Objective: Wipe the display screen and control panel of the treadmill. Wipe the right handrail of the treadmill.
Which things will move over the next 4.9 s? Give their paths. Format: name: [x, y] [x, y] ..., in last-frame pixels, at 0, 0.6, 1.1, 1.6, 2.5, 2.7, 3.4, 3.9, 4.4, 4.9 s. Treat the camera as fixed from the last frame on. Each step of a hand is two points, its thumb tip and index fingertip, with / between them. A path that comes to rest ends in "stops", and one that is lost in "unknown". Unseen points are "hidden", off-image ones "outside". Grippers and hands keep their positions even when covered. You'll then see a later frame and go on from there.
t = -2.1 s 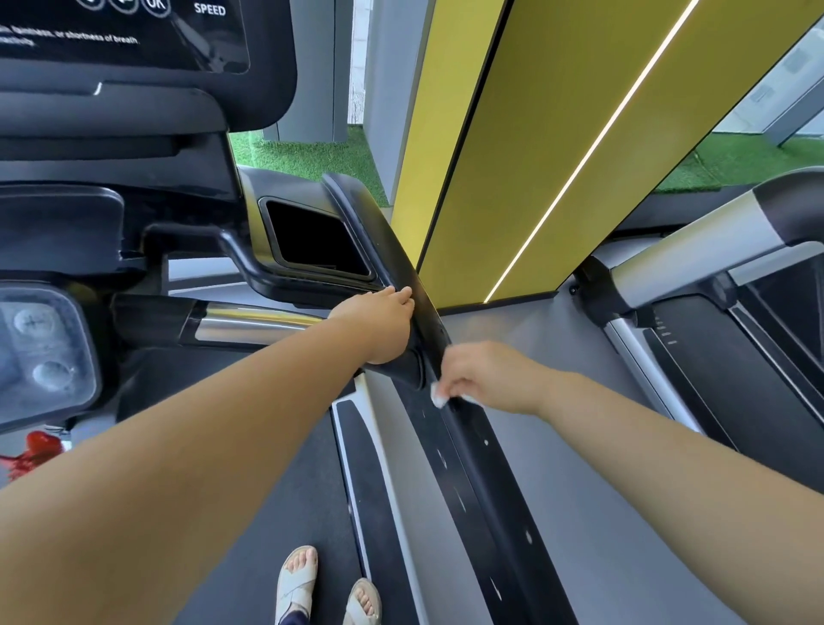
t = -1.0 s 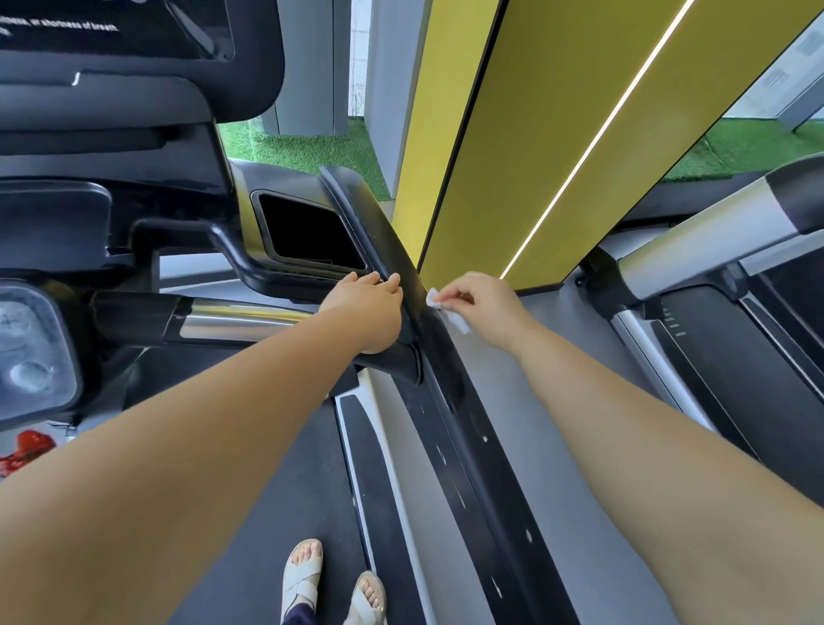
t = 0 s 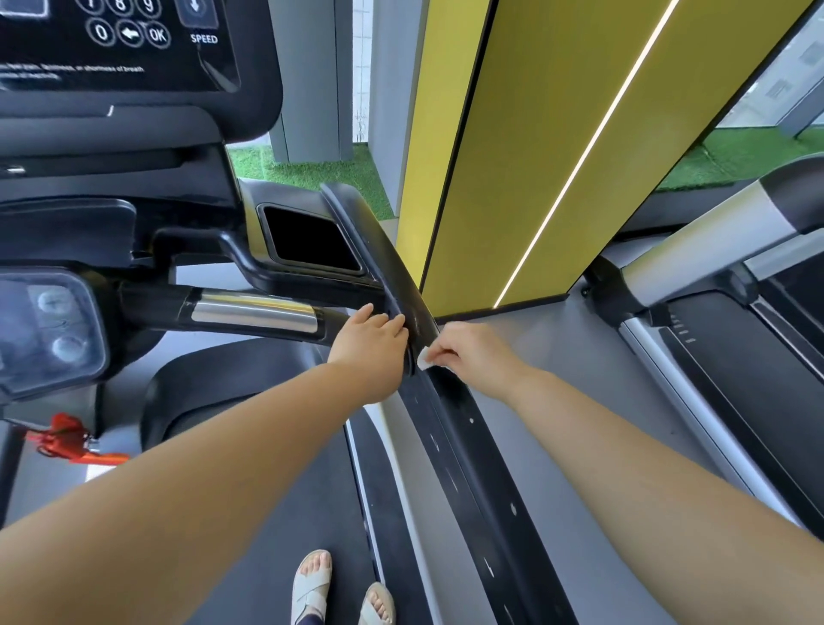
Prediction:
white wet wipe: [424, 360] [420, 420] [387, 445] [362, 435] [414, 417] [400, 393] [385, 378] [389, 382] [418, 406] [418, 416]
left hand: [394, 353]/[408, 315] [424, 410]/[428, 398] [378, 441]/[375, 427] [350, 427]/[359, 418] [408, 396]/[424, 400] [404, 386]/[408, 375] [393, 358]/[397, 346] [399, 365]/[399, 355] [435, 418]/[414, 384] [436, 420]/[416, 389]
right hand: [430, 352]/[424, 355] [419, 401]/[409, 400] [400, 415]/[391, 413] [424, 392]/[413, 381] [436, 394]/[444, 355] [436, 392]/[444, 356] [434, 393]/[444, 356] [435, 393]/[444, 357] [447, 383]/[443, 358] [447, 381]/[442, 359]

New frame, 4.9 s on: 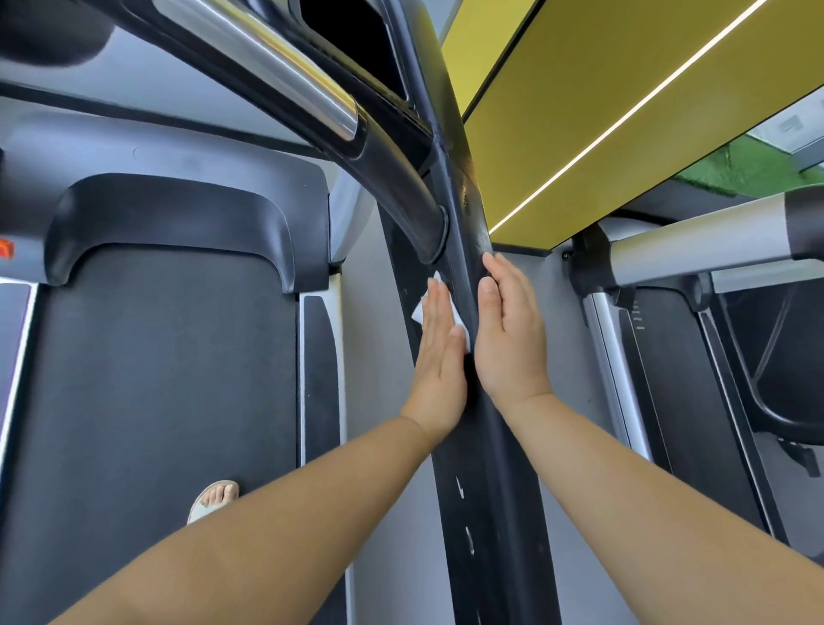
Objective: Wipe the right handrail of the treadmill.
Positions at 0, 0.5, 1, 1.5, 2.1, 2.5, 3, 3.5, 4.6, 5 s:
white wet wipe: [435, 311] [424, 309] [415, 343] [410, 332] [420, 308] [429, 320] [433, 352] [431, 358] [426, 392] [431, 413]
left hand: [459, 321]/[441, 279] [441, 318]/[418, 288] [433, 337]/[420, 321] [428, 319]/[426, 316] [441, 314]/[419, 281] [451, 327]/[429, 292] [451, 356]/[428, 321] [455, 350]/[438, 324] [434, 385]/[423, 367] [449, 403]/[435, 382]
right hand: [487, 279]/[483, 252] [483, 284]/[484, 252] [483, 285]/[484, 252] [483, 285]/[484, 253] [484, 284]/[486, 252] [484, 283]/[484, 250] [503, 362]/[516, 334] [504, 360]/[508, 337] stops

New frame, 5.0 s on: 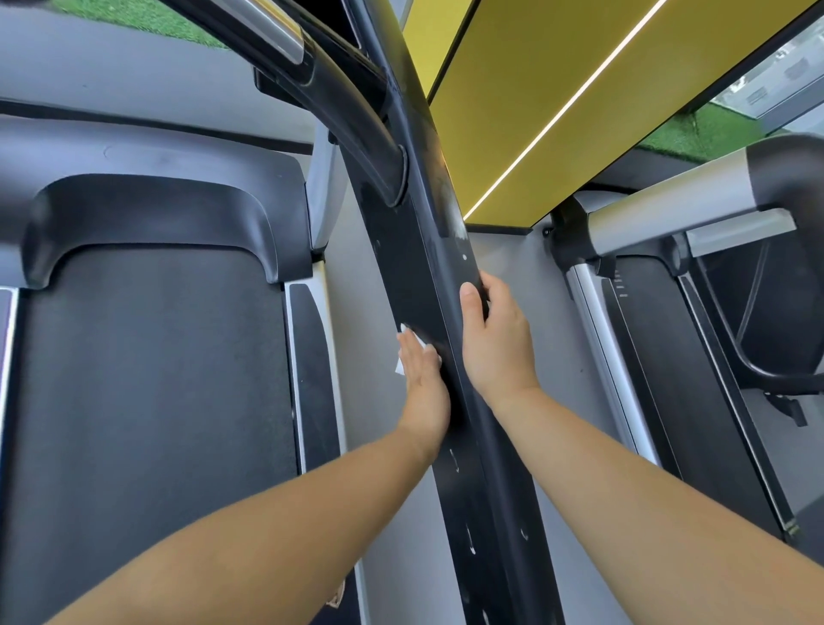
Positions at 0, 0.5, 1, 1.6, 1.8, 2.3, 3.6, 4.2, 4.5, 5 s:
white wet wipe: [409, 350] [414, 362] [414, 343] [429, 338] [437, 358] [432, 354] [429, 410] [415, 394] [424, 427] [434, 422]
left hand: [424, 334]/[412, 325] [434, 343]/[424, 339] [433, 344]/[407, 314] [460, 357]/[431, 315] [469, 388]/[438, 338] [467, 379]/[436, 332] [451, 420]/[425, 387] [427, 386]/[414, 372] [441, 427]/[417, 403] [460, 433]/[431, 396]
right hand: [469, 284]/[468, 269] [469, 285]/[466, 269] [472, 283]/[466, 271] [472, 282]/[465, 272] [473, 282]/[465, 273] [475, 282]/[460, 283] [479, 356]/[497, 320] stops

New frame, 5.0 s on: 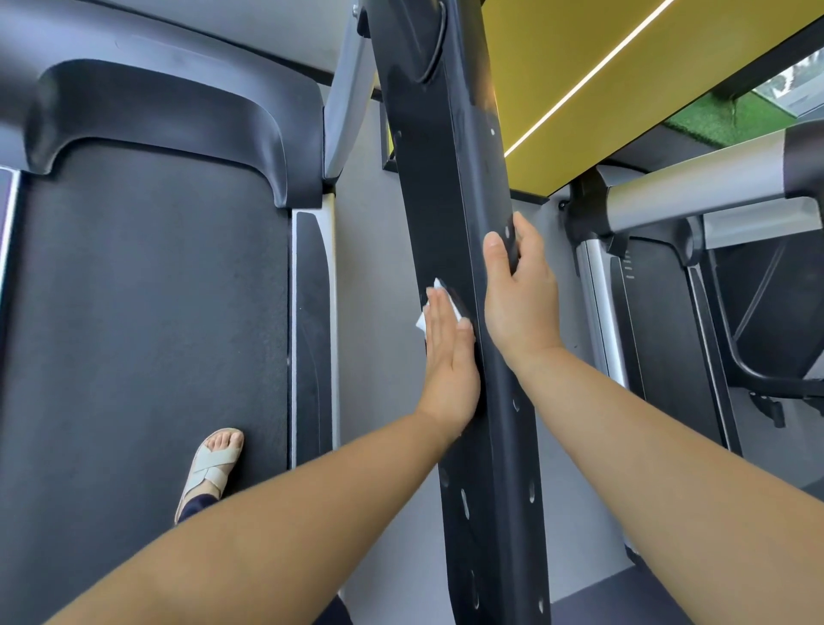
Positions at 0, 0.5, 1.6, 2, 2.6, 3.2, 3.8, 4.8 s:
white wet wipe: [436, 308] [449, 296] [457, 367] [448, 371] [438, 356] [436, 364] [445, 426] [462, 440]
left hand: [461, 318]/[436, 285] [475, 320]/[451, 276] [484, 393]/[463, 344] [479, 389]/[452, 345] [468, 357]/[450, 330] [458, 364]/[437, 336] [470, 436]/[447, 396] [495, 472]/[467, 415]
right hand: [494, 232]/[515, 209] [494, 232]/[515, 210] [494, 232]/[514, 207] [486, 332]/[527, 284] [490, 327]/[528, 281] stops

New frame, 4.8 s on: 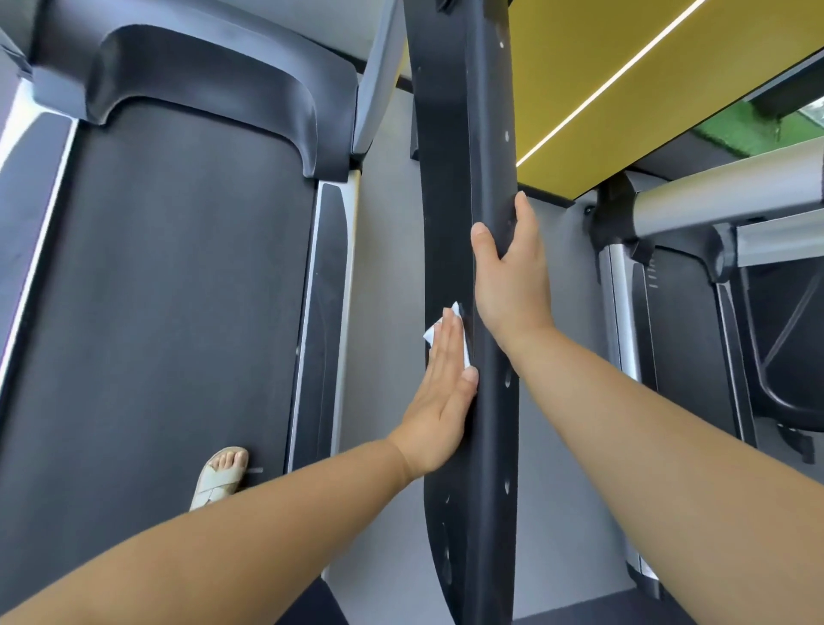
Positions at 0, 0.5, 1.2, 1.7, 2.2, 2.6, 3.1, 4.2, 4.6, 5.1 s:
white wet wipe: [447, 331] [453, 343] [436, 311] [425, 356] [434, 419] [437, 419] [446, 427] [435, 471] [430, 484] [428, 451]
left hand: [476, 360]/[455, 311] [486, 376]/[464, 320] [458, 332]/[440, 292] [448, 364]/[429, 333] [464, 447]/[443, 393] [474, 443]/[445, 387] [478, 469]/[456, 402] [462, 500]/[444, 443] [452, 499]/[433, 452] [444, 466]/[423, 423]
right hand: [484, 223]/[522, 191] [484, 220]/[522, 189] [485, 219]/[524, 189] [487, 218]/[524, 188] [495, 216]/[523, 189] [486, 337]/[519, 296] [494, 349]/[521, 308] stops

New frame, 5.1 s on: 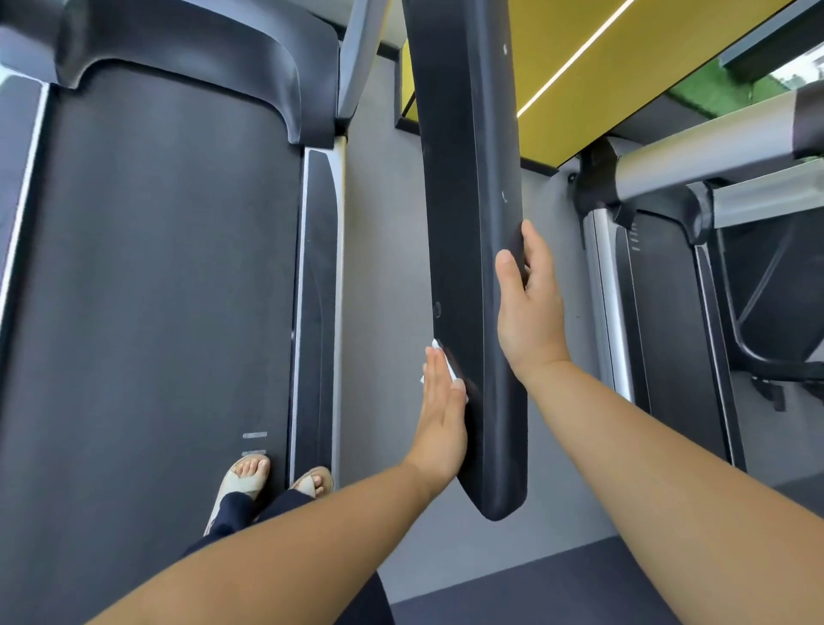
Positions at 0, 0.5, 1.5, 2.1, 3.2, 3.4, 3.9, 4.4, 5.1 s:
white wet wipe: [439, 363] [442, 348] [443, 388] [445, 407] [457, 423] [472, 444] [495, 512] [517, 573] [586, 564]
left hand: [455, 373]/[433, 341] [457, 353]/[432, 321] [458, 403]/[436, 363] [462, 424]/[438, 381] [487, 453]/[460, 401] [503, 480]/[473, 417] [515, 533]/[472, 469] [515, 591]/[523, 520] [595, 558]/[644, 558]
right hand: [505, 252]/[525, 221] [505, 251]/[525, 221] [502, 342]/[523, 299] [504, 341]/[524, 300] [505, 339]/[524, 298] [506, 339]/[523, 297] [508, 343]/[524, 299] [527, 435]/[522, 386] [574, 514]/[591, 519]

